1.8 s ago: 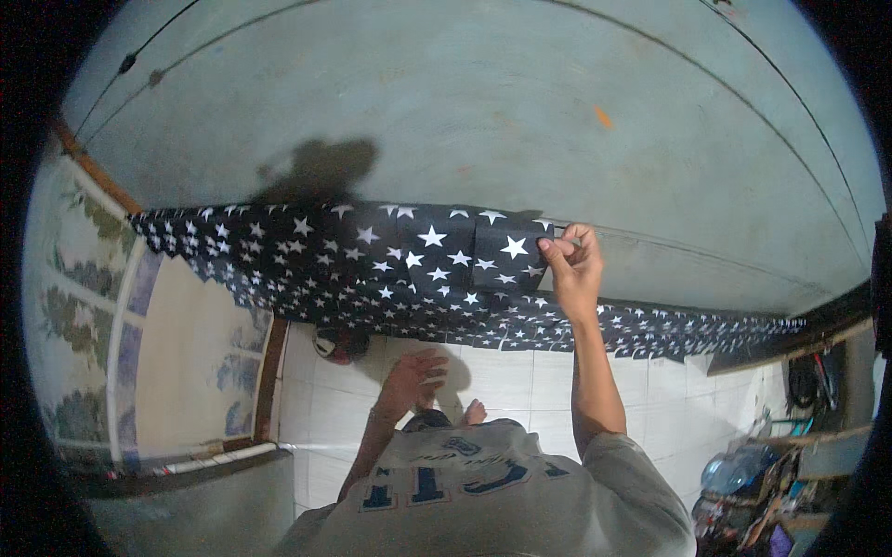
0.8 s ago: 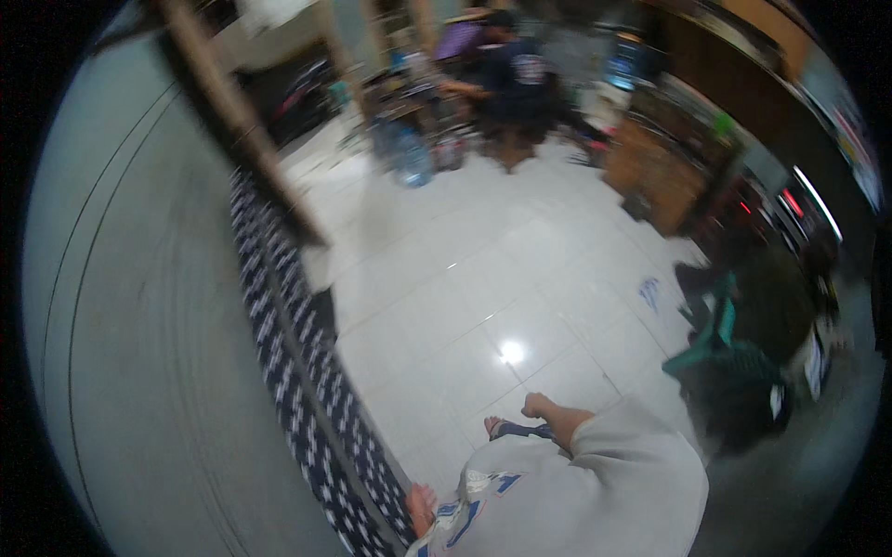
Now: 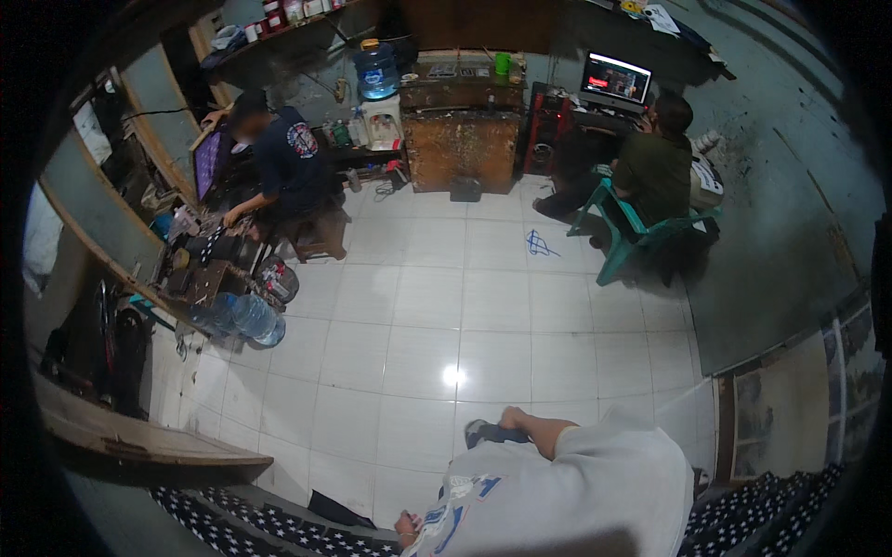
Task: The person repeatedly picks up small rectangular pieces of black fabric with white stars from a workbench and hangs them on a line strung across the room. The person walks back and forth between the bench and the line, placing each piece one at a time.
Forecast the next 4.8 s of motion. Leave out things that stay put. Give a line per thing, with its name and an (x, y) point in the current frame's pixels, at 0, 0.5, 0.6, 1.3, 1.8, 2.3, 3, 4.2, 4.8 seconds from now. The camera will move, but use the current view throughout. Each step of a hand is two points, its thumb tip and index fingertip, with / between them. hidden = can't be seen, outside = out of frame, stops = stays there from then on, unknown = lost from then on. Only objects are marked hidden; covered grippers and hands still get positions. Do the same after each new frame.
black fabric piece with white stars: (210, 244) (210, 244) (210, 244) (210, 244) (210, 244) (195, 244) (191, 368) outside hidden
left hand: (400, 508)/(405, 510) (323, 458)/(331, 461) (326, 457)/(334, 460) (247, 394)/(255, 398) (261, 397)/(270, 401) (210, 326)/(222, 325) (168, 411)/(167, 390) (498, 363)/(486, 363) (693, 393)/(685, 395)
right hand: (499, 424)/(505, 418) (417, 379)/(425, 382) (398, 361)/(403, 365) (281, 299)/(284, 302) (227, 275)/(227, 279) (190, 256)/(194, 258) (206, 340)/(210, 342) outside unknown

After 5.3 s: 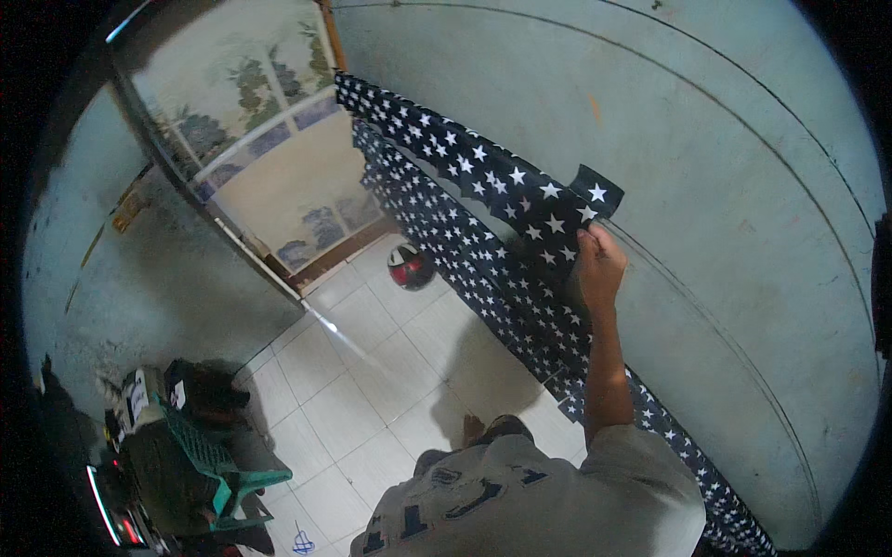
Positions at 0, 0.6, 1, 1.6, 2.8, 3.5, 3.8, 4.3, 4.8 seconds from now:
black fabric piece with white stars: (576, 214) (569, 233) (568, 222) (564, 222) hidden hidden hidden hidden hidden
left hand: (396, 481)/(401, 484) (389, 364)/(393, 368) (384, 355)/(384, 359) (384, 341)/(386, 347) (560, 491)/(554, 487) (641, 553)/(634, 547) outside outside outside
right hand: (581, 237)/(585, 235) (599, 228)/(600, 222) (591, 223)/(586, 224) (580, 262)/(584, 259) outside outside outside outside outside

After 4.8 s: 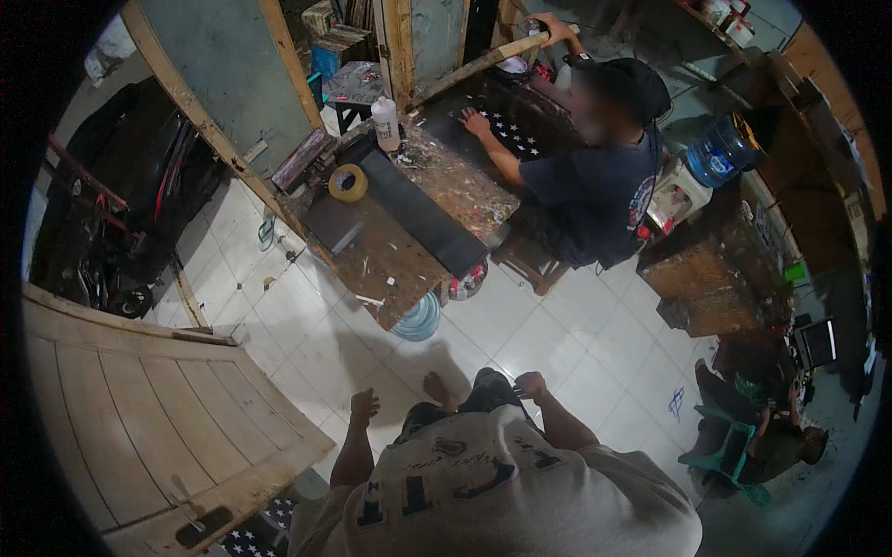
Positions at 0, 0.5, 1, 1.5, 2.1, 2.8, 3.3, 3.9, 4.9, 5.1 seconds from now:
black fabric piece with white stars: (510, 132) (510, 132) (510, 132) (510, 132) (510, 132) (429, 209) (344, 301) (356, 363) (361, 407) (374, 430)
left hand: (371, 389)/(374, 393) (371, 391)/(375, 395) (394, 413)/(398, 418) (387, 435)/(391, 440) (409, 458)/(412, 462) (400, 480)/(402, 481) (353, 374)/(379, 362) (293, 380)/(326, 347) (322, 444)/(326, 414) (356, 467)/(354, 445)
right hand: (511, 389)/(512, 387) (488, 332)/(486, 330) (456, 281)/(453, 285) (423, 278)/(419, 283) (408, 251)/(408, 251) (394, 237)/(392, 240) (364, 311)/(371, 317) (411, 368)/(410, 364) (356, 372)/(355, 372) (353, 401)/(357, 389)

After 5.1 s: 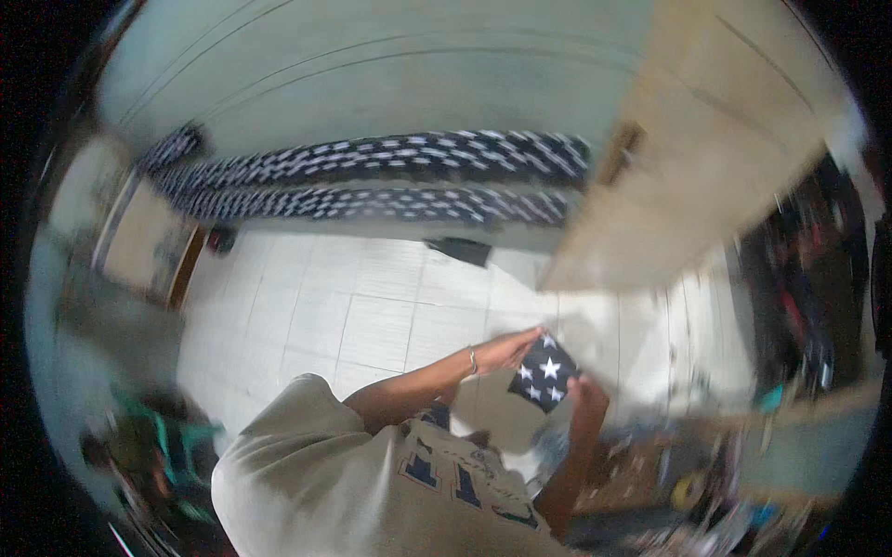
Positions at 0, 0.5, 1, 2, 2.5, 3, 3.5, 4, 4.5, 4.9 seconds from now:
black fabric piece with white stars: (544, 372) (372, 291) (219, 197) (178, 123) (184, 127) stops
left hand: (534, 327)/(542, 336) (233, 308)/(260, 272) (204, 308)/(226, 290) (117, 216)/(128, 191) (111, 208)/(122, 184) (111, 206)/(123, 184) unknown
right hand: (573, 378)/(574, 388) (435, 272)/(443, 276) (256, 185)/(260, 181) (193, 101)/(198, 98) (202, 105)/(204, 105) (198, 111)/(199, 112) (197, 116)/(201, 115) (178, 150)/(179, 140) (188, 159)/(193, 135) (216, 179)/(219, 153)

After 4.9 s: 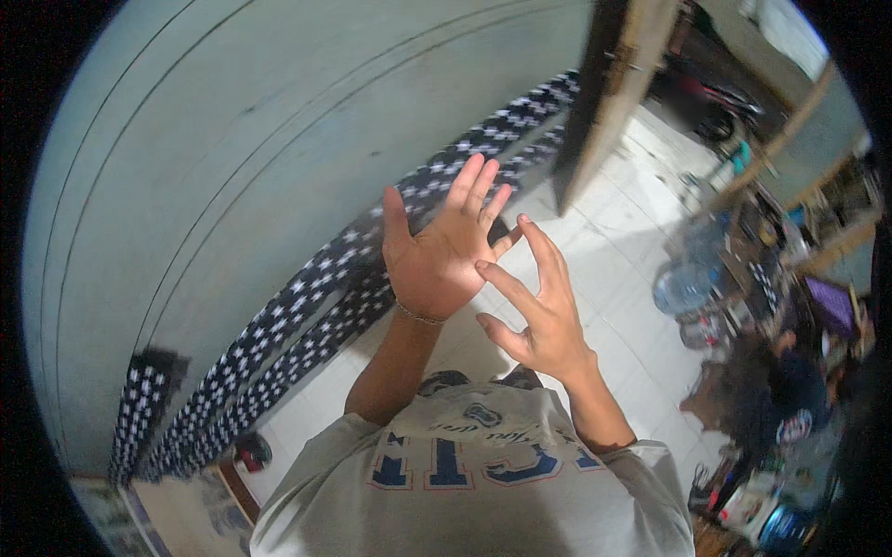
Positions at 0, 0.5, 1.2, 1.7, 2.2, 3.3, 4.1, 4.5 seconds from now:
black fabric piece with white stars: (762, 285) (762, 285) (762, 285) (762, 285) (764, 285) (783, 222) (736, 190) (739, 195)
left hand: (383, 193)/(479, 165) (711, 195)/(743, 242) (710, 184)/(720, 213) (646, 242)/(628, 246) (647, 251)/(635, 257) (767, 217)/(767, 224) (726, 180)/(724, 185) (728, 180)/(730, 185)
right hand: (489, 318)/(486, 268) (691, 308)/(718, 282) (732, 312)/(727, 311) (753, 307)/(752, 305) (759, 301)/(758, 300) (784, 243)/(782, 242) (693, 342)/(688, 344) (720, 316)/(714, 318)

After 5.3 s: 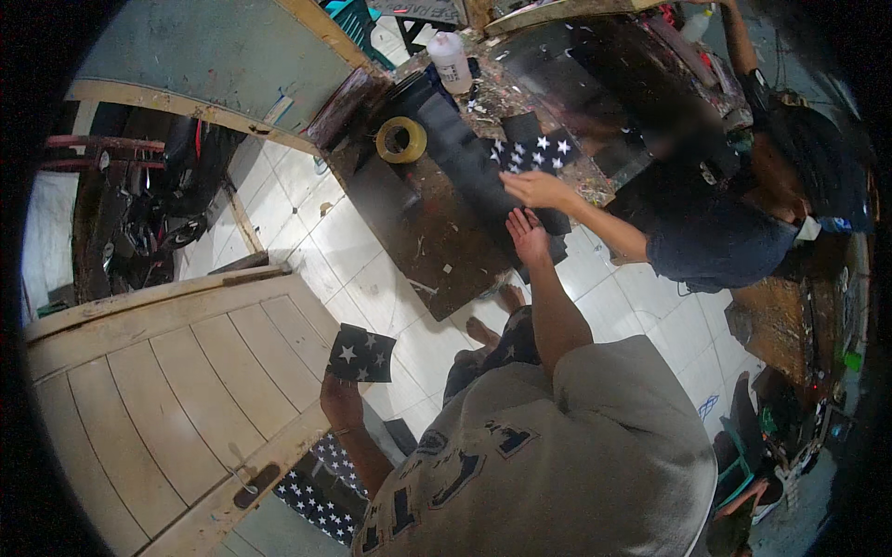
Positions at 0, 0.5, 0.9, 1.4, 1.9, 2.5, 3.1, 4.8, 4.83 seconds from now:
black fabric piece with white stars: (361, 354) (362, 370) (364, 397) (410, 498) outside outside outside outside outside
black fabric piece with white stars: (532, 153) (532, 153) (466, 202) (355, 480) outside outside outside outside outside
left hand: (329, 376)/(335, 361) (331, 392)/(336, 378) (337, 426)/(338, 410) (412, 513)/(406, 509) outside outside outside outside outside
right hand: (535, 216)/(526, 209) (515, 215)/(513, 208) (501, 198)/(502, 203) (387, 342)/(384, 330) (414, 543)/(411, 538) outside outside outside outside

